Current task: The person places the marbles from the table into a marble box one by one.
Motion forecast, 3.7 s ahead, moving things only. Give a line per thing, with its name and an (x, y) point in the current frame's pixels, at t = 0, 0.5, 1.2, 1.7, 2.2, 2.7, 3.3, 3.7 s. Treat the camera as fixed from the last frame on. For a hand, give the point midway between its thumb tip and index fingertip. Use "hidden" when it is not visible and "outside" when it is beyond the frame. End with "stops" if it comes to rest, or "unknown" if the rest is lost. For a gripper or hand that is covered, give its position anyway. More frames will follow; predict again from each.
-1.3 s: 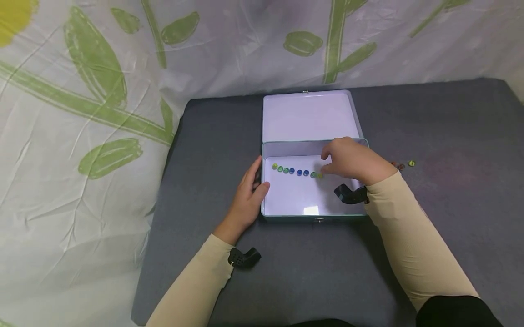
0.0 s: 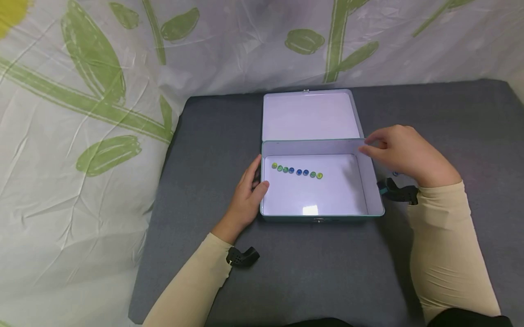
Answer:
red glass marble: hidden hidden hidden (401, 166) (400, 165) (400, 166) (415, 158) (405, 156)
right hand: (357, 147) (374, 150) (392, 159) (398, 166) (396, 168) (398, 167) (413, 157) (401, 156)

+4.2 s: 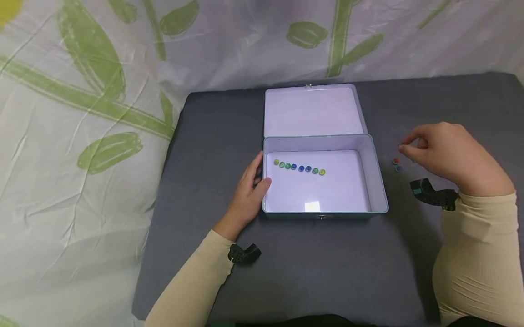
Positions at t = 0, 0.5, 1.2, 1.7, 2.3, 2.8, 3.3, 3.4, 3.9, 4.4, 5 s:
red glass marble: (400, 147) (391, 150) (355, 152) (342, 154) (328, 155) (319, 157) (317, 160) stops
right hand: (396, 148) (385, 152) (352, 155) (338, 157) (325, 157) (316, 159) (314, 161) (315, 162) (315, 162) (314, 161) (315, 155)

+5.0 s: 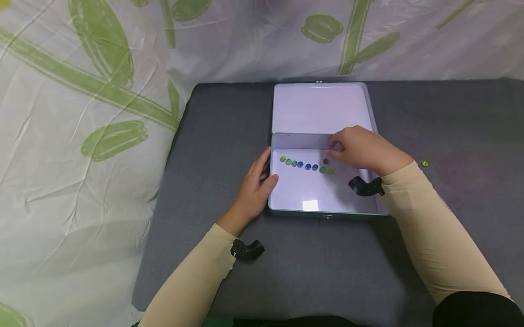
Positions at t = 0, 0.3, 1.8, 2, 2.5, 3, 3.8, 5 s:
yellow glass marble: (425, 163) (425, 163) (425, 163) (425, 163) (425, 163) (425, 163) (424, 162) (402, 143)
right hand: (323, 154) (330, 152) (382, 141) (391, 140) (412, 149) (425, 159) (421, 160) (396, 145)

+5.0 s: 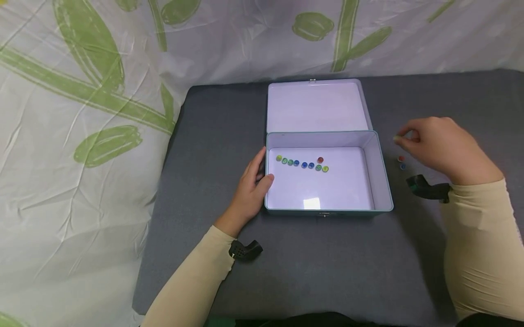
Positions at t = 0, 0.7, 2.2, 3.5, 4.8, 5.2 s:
yellow glass marble: (395, 138) (356, 137) (308, 150) (311, 156) (313, 165) (313, 165)
right hand: (390, 141) (350, 140) (305, 154) (308, 159) stops

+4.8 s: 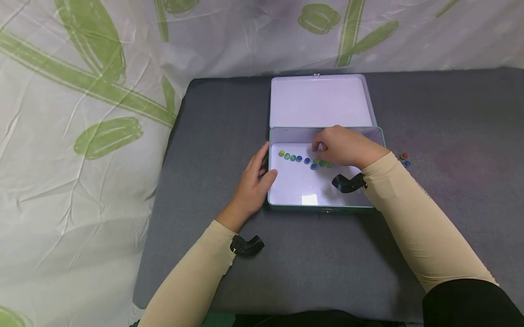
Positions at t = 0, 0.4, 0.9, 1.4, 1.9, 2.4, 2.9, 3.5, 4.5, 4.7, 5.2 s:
right hand: (311, 154) (311, 153) (315, 150) (323, 146) (338, 145) (360, 144) (381, 142) (390, 150) (401, 159) (402, 160) (398, 157)

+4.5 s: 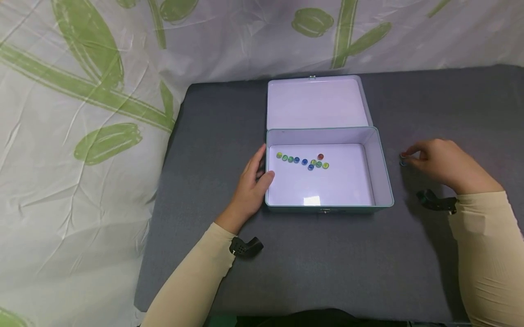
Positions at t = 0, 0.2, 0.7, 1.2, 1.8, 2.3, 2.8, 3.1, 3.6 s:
red glass marble: (403, 154) (403, 154) (399, 153) (397, 151) (396, 150) (394, 146) (385, 134) (374, 128) (345, 128)
right hand: (398, 158) (399, 159) (395, 156) (395, 151) (394, 151) (390, 147) (381, 136) (369, 130) (340, 130)

